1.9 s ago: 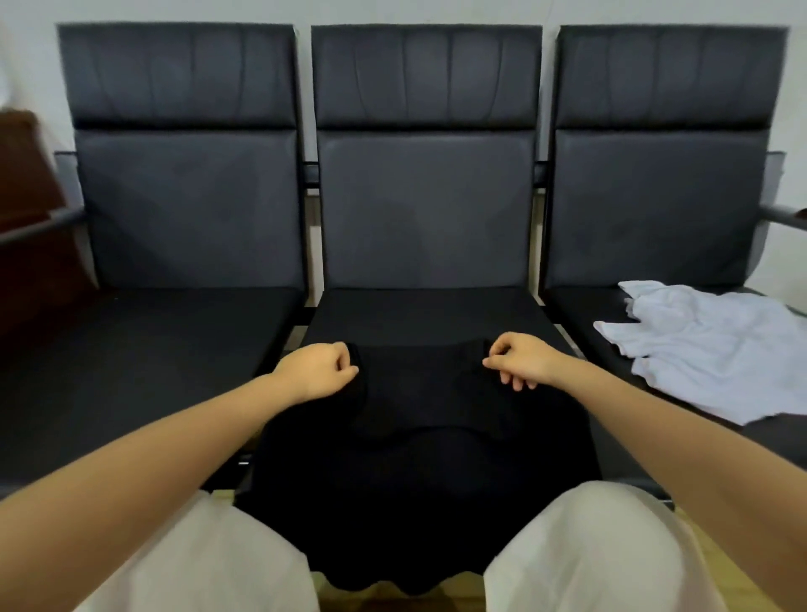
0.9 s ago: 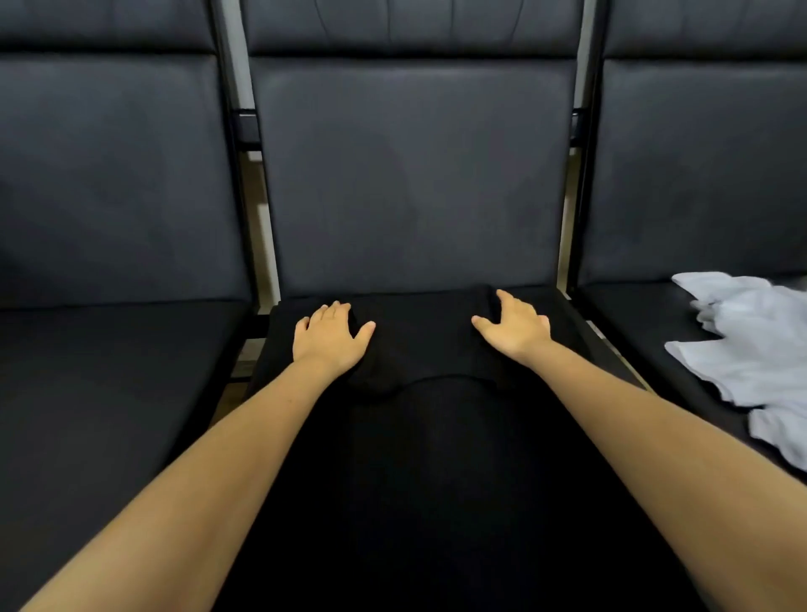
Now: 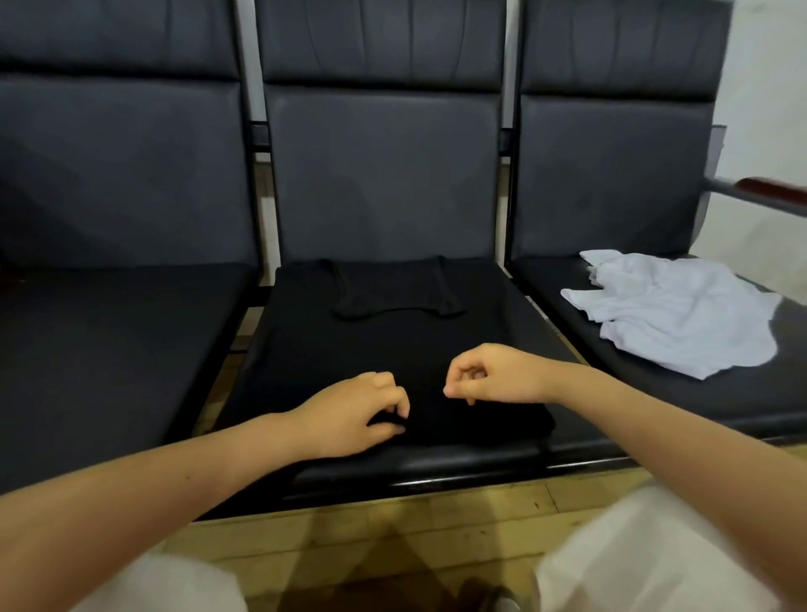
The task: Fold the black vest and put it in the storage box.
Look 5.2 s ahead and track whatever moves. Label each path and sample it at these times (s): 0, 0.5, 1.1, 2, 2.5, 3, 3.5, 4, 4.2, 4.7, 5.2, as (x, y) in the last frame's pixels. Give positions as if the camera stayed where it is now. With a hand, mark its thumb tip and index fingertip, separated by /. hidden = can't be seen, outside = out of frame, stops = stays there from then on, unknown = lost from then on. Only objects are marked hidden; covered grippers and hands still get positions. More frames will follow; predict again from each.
black vest: (397, 353) (396, 345) (413, 332) (408, 341) (411, 312) (429, 324) (420, 352) (406, 326) (407, 323) (414, 322) (430, 347)
left hand: (407, 431)/(407, 416) (386, 354)/(389, 363) (345, 301)/(360, 301) (307, 292)/(317, 291) (283, 274)/(297, 271) (285, 288)/(289, 278) (275, 333)/(287, 337) (252, 273)/(267, 265) (288, 254)/(284, 250) (319, 265)/(315, 252) (378, 347)/(370, 325)
right hand: (440, 391)/(446, 397) (448, 367)/(444, 362) (468, 328)/(480, 326) (523, 327)/(519, 323) (536, 295)/(529, 287) (610, 251)/(591, 251) (551, 318)/(547, 325) (555, 295)/(541, 300) (535, 271)/(533, 281) (493, 286)/(523, 300) (517, 332)/(525, 332)

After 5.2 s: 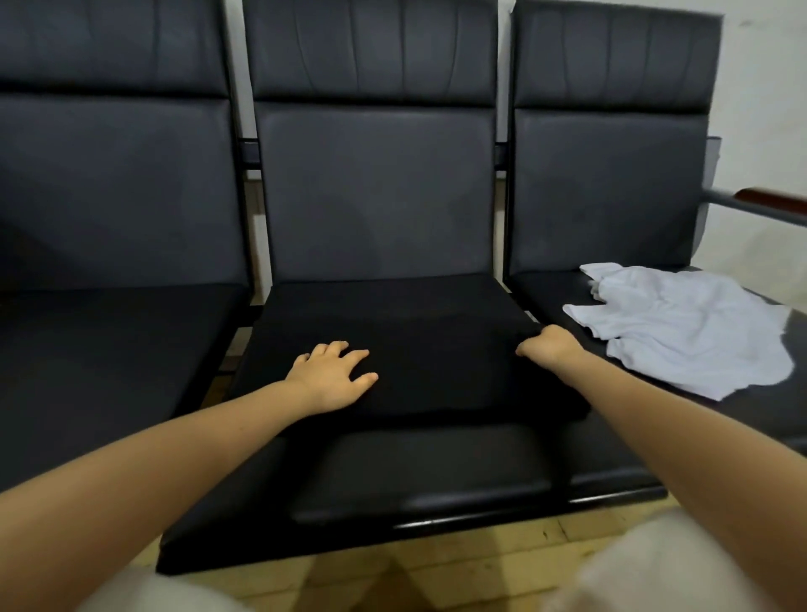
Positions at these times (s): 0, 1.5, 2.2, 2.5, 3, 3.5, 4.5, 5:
black vest: (429, 368) (394, 377) (435, 358) (411, 353) (390, 362) (380, 361) (373, 318) (304, 269)
left hand: (374, 369)/(366, 345) (360, 351)/(349, 351) (360, 352)/(356, 339) (330, 329)/(341, 329) (360, 323)/(354, 342) (353, 307)/(337, 301) (323, 258)/(354, 271) (257, 205)/(290, 215)
right hand: (520, 351)/(528, 351) (409, 357)/(440, 357) (484, 304)/(481, 310) (427, 289)/(426, 296) (424, 329)/(431, 337) (398, 326)/(418, 351) (387, 290)/(376, 296) (354, 284)/(336, 298)

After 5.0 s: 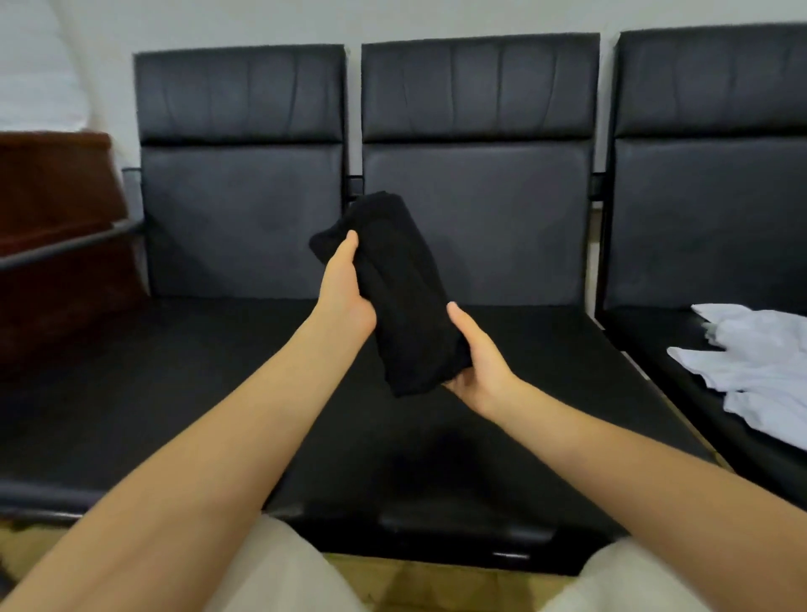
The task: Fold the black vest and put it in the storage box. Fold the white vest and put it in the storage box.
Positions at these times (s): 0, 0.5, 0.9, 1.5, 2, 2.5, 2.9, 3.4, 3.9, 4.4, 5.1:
black vest: (401, 293) (292, 271) (47, 396) outside outside hidden hidden hidden hidden hidden hidden
white vest: (759, 366) (759, 366) (759, 366) (759, 366) (759, 366) (759, 366) (759, 366) (759, 366) outside outside (682, 249)
left hand: (368, 236)/(394, 245) (239, 205)/(269, 217) outside outside outside outside (435, 310)/(459, 332) (689, 367)/(694, 381) (733, 386)/(709, 379) (719, 358)/(721, 373) (637, 141)/(651, 153)
right hand: (445, 309)/(426, 322) (339, 312)/(322, 318) (126, 375)/(136, 375) outside outside outside (506, 329)/(496, 349) outside outside outside outside/(799, 56)

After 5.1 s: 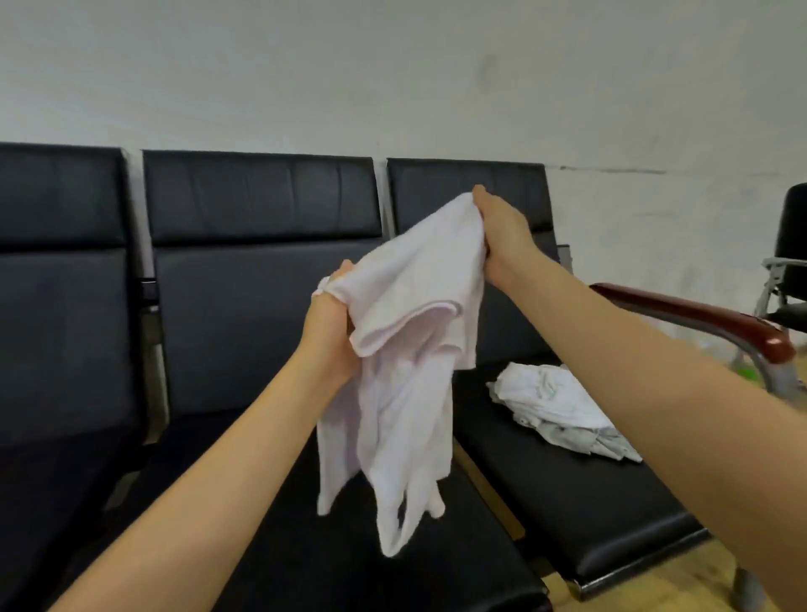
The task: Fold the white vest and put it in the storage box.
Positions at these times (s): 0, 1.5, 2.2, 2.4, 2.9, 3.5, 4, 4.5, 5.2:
white vest: (401, 360) (285, 509) (279, 521) (285, 509) (284, 511) (273, 505) (276, 507) (279, 480) (171, 233)
left hand: (363, 270)/(375, 279) (389, 533)/(379, 541) (301, 450)/(308, 457) (274, 444)/(282, 442) (311, 495)/(290, 477) (307, 511)/(280, 494) (265, 456)/(261, 469) (269, 405)/(281, 407) outside
right hand: (469, 193)/(456, 209) (406, 498)/(414, 518) (351, 554)/(383, 538) (370, 501)/(382, 510) (421, 446)/(422, 434) (373, 520)/(377, 517) (401, 463)/(412, 486) (400, 372)/(383, 373) outside

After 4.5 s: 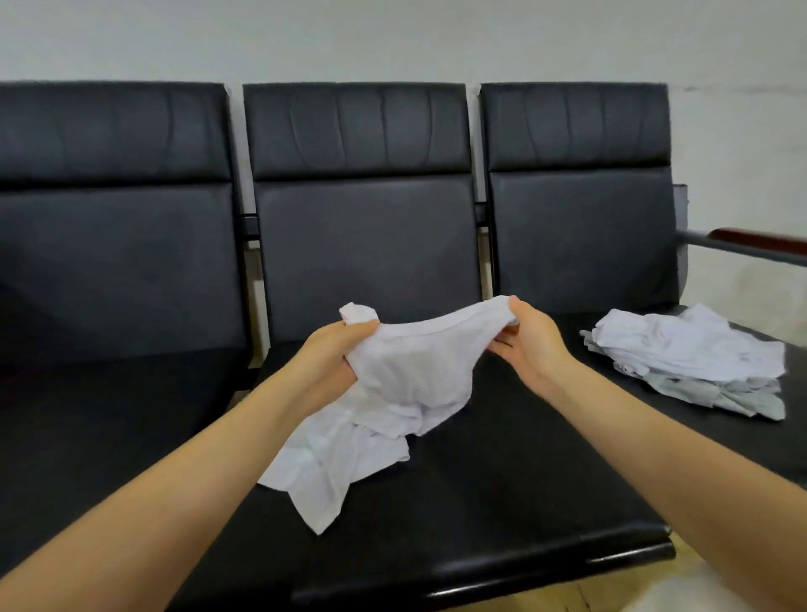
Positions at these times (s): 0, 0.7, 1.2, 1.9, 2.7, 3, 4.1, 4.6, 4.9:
white vest: (385, 397) (323, 121) (375, 346) (383, 451) (383, 487) (381, 458) (378, 411) (383, 423) (383, 426)
left hand: (377, 325)/(387, 329) outside (264, 159)/(262, 170) (331, 332)/(305, 325) (268, 390)/(264, 398) (251, 394)/(246, 386) (247, 391)/(266, 387) (276, 396)/(276, 405) (304, 424)/(274, 452)
right hand: (506, 302)/(488, 302) outside (440, 139)/(437, 135) (404, 327)/(413, 319) (463, 373)/(469, 382) (505, 359)/(509, 368) (509, 381)/(509, 372) (465, 385)/(486, 388) (466, 399)/(485, 400)

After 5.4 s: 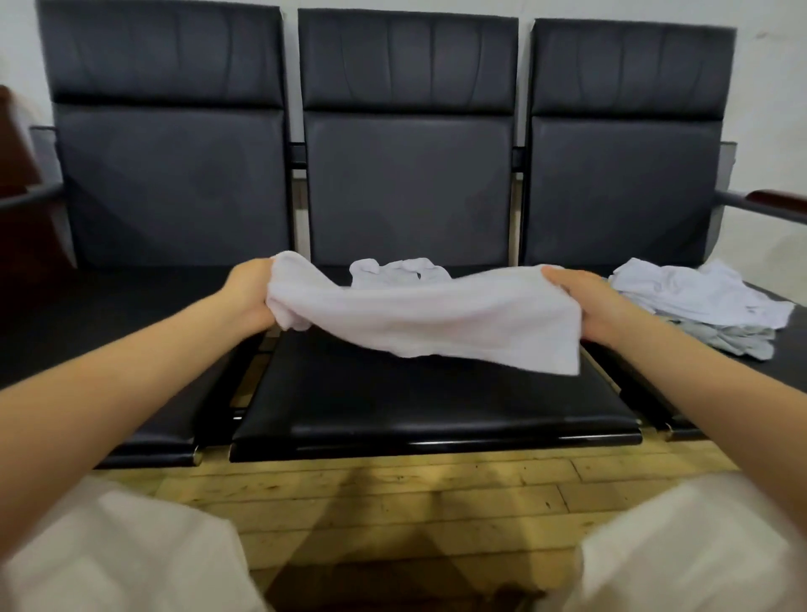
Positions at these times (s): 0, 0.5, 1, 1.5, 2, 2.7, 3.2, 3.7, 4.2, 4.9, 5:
white vest: (422, 313) (410, 390) (402, 383) (418, 384) (418, 373) (409, 350) (408, 399) (408, 408) (408, 375) (413, 367) (412, 367)
left hand: (298, 285)/(309, 276) (310, 358)/(296, 368) (320, 300)/(294, 288) (331, 302)/(324, 310) (357, 278)/(350, 291) (371, 204)/(371, 213) (385, 337)/(362, 366) (361, 313)/(349, 283) (348, 272)/(339, 280) (368, 265)/(356, 259) (374, 268)/(366, 261)
right hand: (538, 278)/(525, 285) (520, 358)/(540, 380) (489, 307)/(501, 326) (527, 303)/(531, 303) (462, 268)/(469, 280) (436, 218)/(434, 225) (440, 335)/(479, 357) (468, 307)/(492, 300) (462, 272)/(474, 281) (448, 270)/(454, 264) (446, 271)/(450, 270)

